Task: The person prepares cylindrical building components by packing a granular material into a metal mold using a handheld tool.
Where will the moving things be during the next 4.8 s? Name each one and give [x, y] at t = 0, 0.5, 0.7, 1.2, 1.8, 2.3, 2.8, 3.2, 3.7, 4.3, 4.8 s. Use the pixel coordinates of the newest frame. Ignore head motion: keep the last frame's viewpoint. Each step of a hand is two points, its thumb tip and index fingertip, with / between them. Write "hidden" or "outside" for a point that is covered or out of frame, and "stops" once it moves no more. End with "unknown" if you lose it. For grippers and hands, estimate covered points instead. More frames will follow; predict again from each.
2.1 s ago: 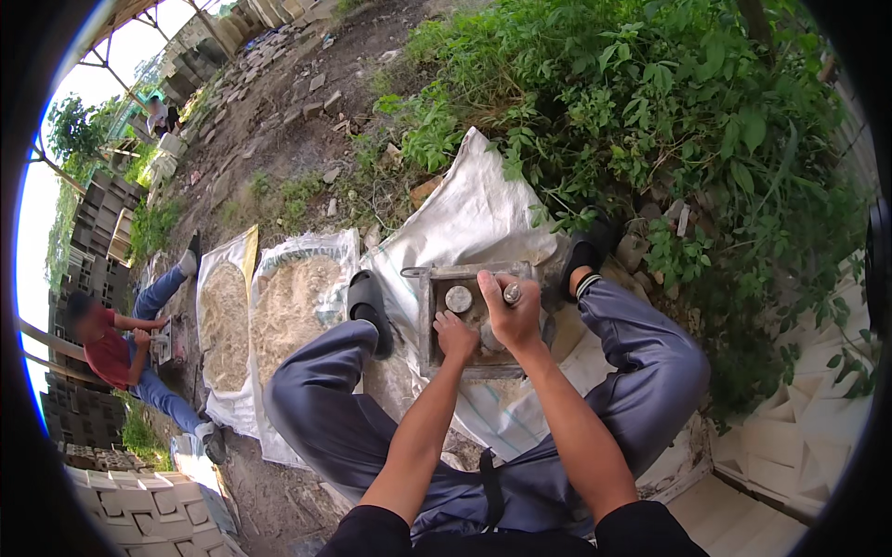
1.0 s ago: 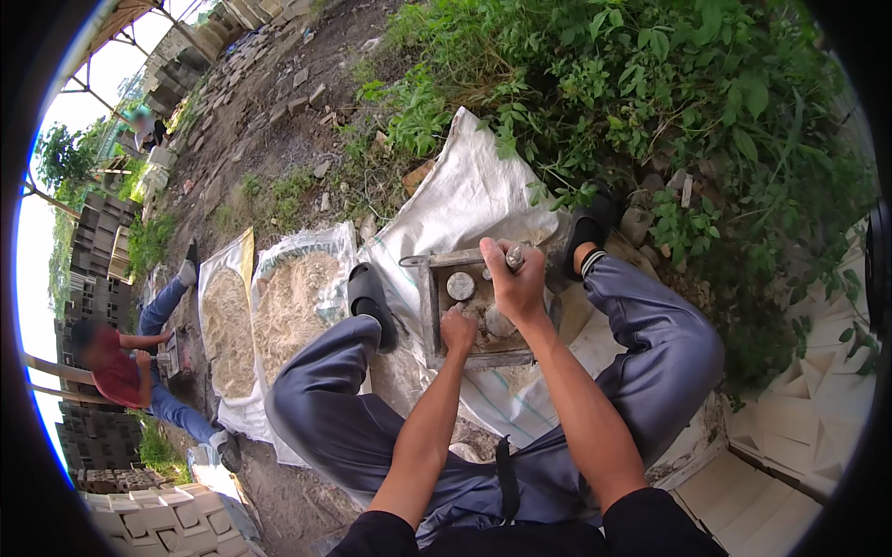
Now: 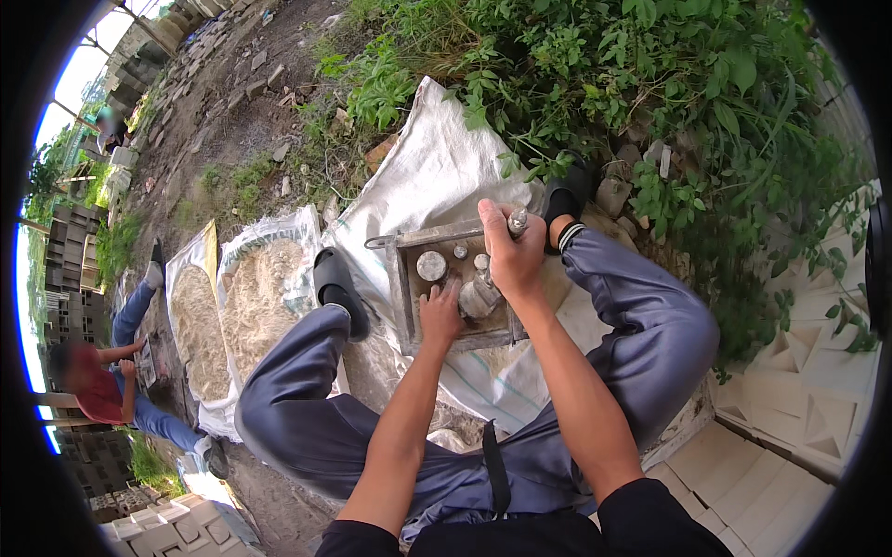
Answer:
metal tamping tool: [517, 224] [483, 232] [479, 228] [482, 231] [474, 235] [462, 241] [471, 233] [480, 234] [480, 277] [460, 293] [467, 281]
left hand: [458, 317]/[457, 281] [449, 314]/[454, 294] [485, 339]/[486, 324] [474, 345]/[467, 335] [461, 337]/[428, 332] [464, 331]/[446, 334] [446, 317]/[430, 300] [466, 328]/[448, 301] [424, 298]/[389, 288] stops
right hand: [485, 203]/[494, 246] [451, 213]/[468, 252] [448, 211]/[465, 250] [451, 215]/[465, 251] [441, 220]/[460, 254] [433, 224]/[455, 259] [439, 217]/[461, 252] [445, 219]/[458, 251] [451, 248]/[458, 287] [440, 266]/[449, 290] [450, 259]/[449, 285]

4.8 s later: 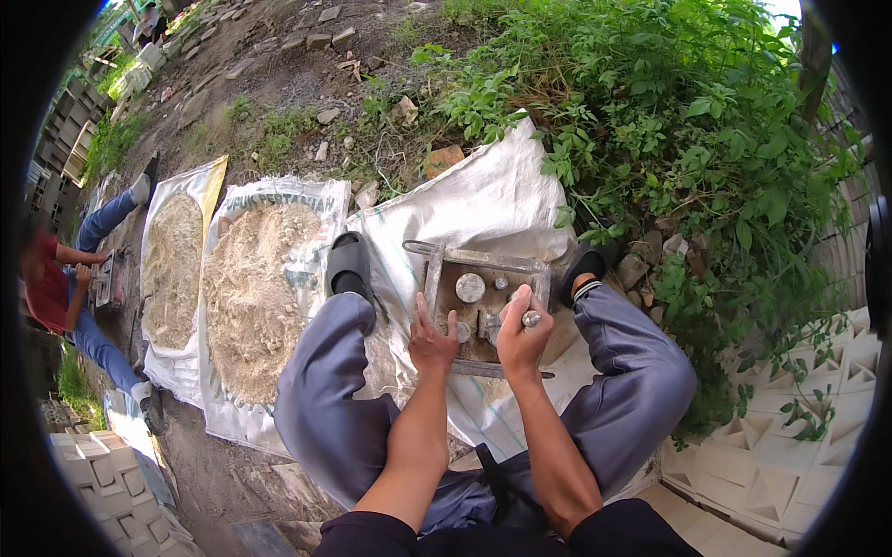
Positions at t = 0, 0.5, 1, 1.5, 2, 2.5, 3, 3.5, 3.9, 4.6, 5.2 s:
metal tamping tool: [530, 319] [532, 337] [532, 338] [533, 340] [535, 341] [537, 352] [552, 362] [543, 371] [529, 345] [520, 342] [539, 374]
right hand: [522, 296]/[509, 318] [526, 313]/[518, 336] [527, 315]/[518, 344] [531, 315]/[519, 343] [529, 311]/[517, 339] [525, 318]/[515, 336] [536, 315]/[521, 338] [532, 321]/[517, 346] [528, 316]/[514, 338] [514, 310]/[502, 334] [526, 324]/[513, 347]

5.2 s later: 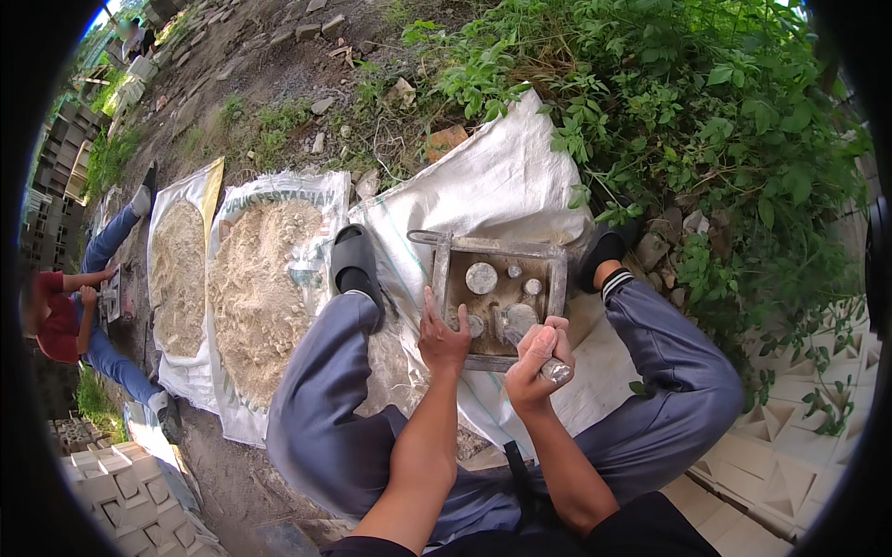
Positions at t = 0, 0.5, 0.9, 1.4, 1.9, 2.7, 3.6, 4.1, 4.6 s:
metal tamping tool: [553, 369] [556, 362] [543, 337] [536, 330] [549, 330] [560, 343] [535, 328] [537, 325] [550, 328]
right hand: [539, 315]/[526, 340] [538, 311]/[525, 337] [539, 308]/[523, 331] [529, 300]/[519, 330] [544, 305]/[527, 330] [547, 303]/[532, 330] [532, 297]/[522, 320] [542, 299]/[528, 325] [542, 295]/[529, 322]

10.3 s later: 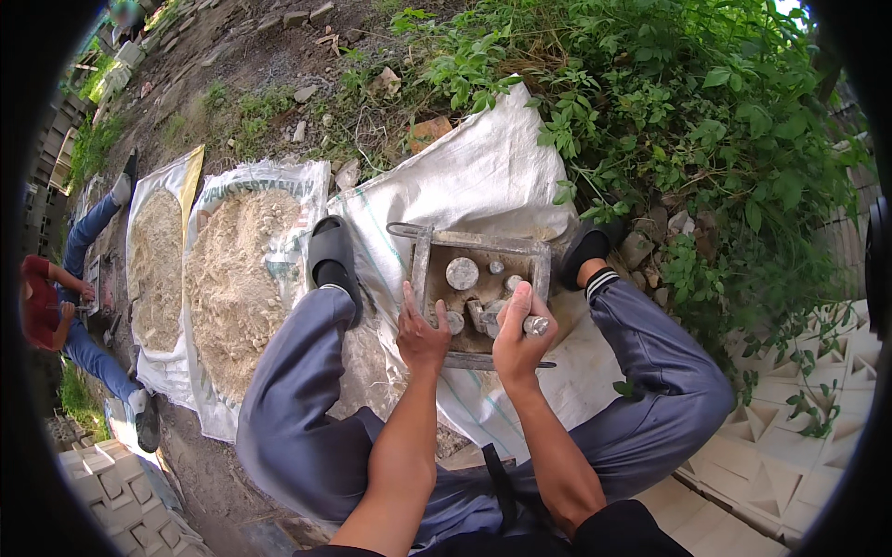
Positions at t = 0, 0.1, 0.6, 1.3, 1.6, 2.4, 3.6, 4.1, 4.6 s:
metal tamping tool: [534, 326] [562, 365] [541, 355] [555, 380] [530, 343] [530, 326] [568, 296] [566, 292] [566, 285]
left hand: [440, 305]/[404, 283] [439, 305]/[405, 284] [439, 304]/[407, 283] [434, 304]/[405, 284] [437, 303]/[408, 282] [434, 304]/[408, 281] [457, 320]/[439, 290] [453, 309]/[443, 294] [458, 322]/[460, 303]
right hand: [533, 293]/[518, 324] [552, 308]/[532, 335] [539, 312]/[520, 339] [552, 324]/[528, 352] [538, 310]/[517, 333] [531, 290]/[516, 321] [557, 268]/[546, 296] [553, 263]/[546, 293] [554, 257]/[544, 285]

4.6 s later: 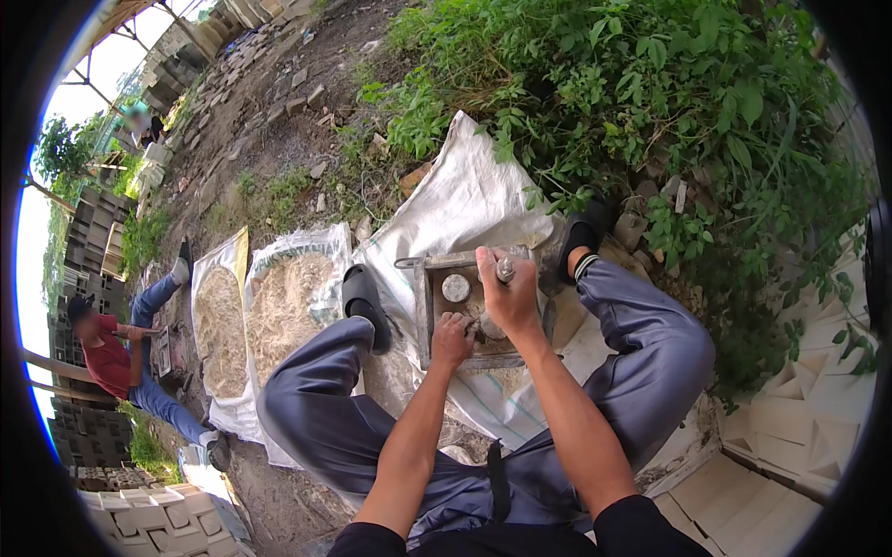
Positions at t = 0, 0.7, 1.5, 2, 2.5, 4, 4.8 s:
metal tamping tool: [505, 272] [510, 263] [510, 261] [508, 258] [514, 253] [523, 245] [530, 243]
left hand: [471, 334]/[469, 316] [480, 350]/[477, 337] [469, 351]/[455, 347] [472, 347]/[448, 340] [455, 335]/[441, 334] [471, 352]/[460, 325] [480, 320]/[460, 293]
right hand: [483, 250]/[488, 276] [488, 242]/[492, 271] [486, 242]/[489, 267] [488, 239]/[495, 270] [493, 233]/[497, 263] [501, 227]/[503, 258] [506, 224]/[510, 259]

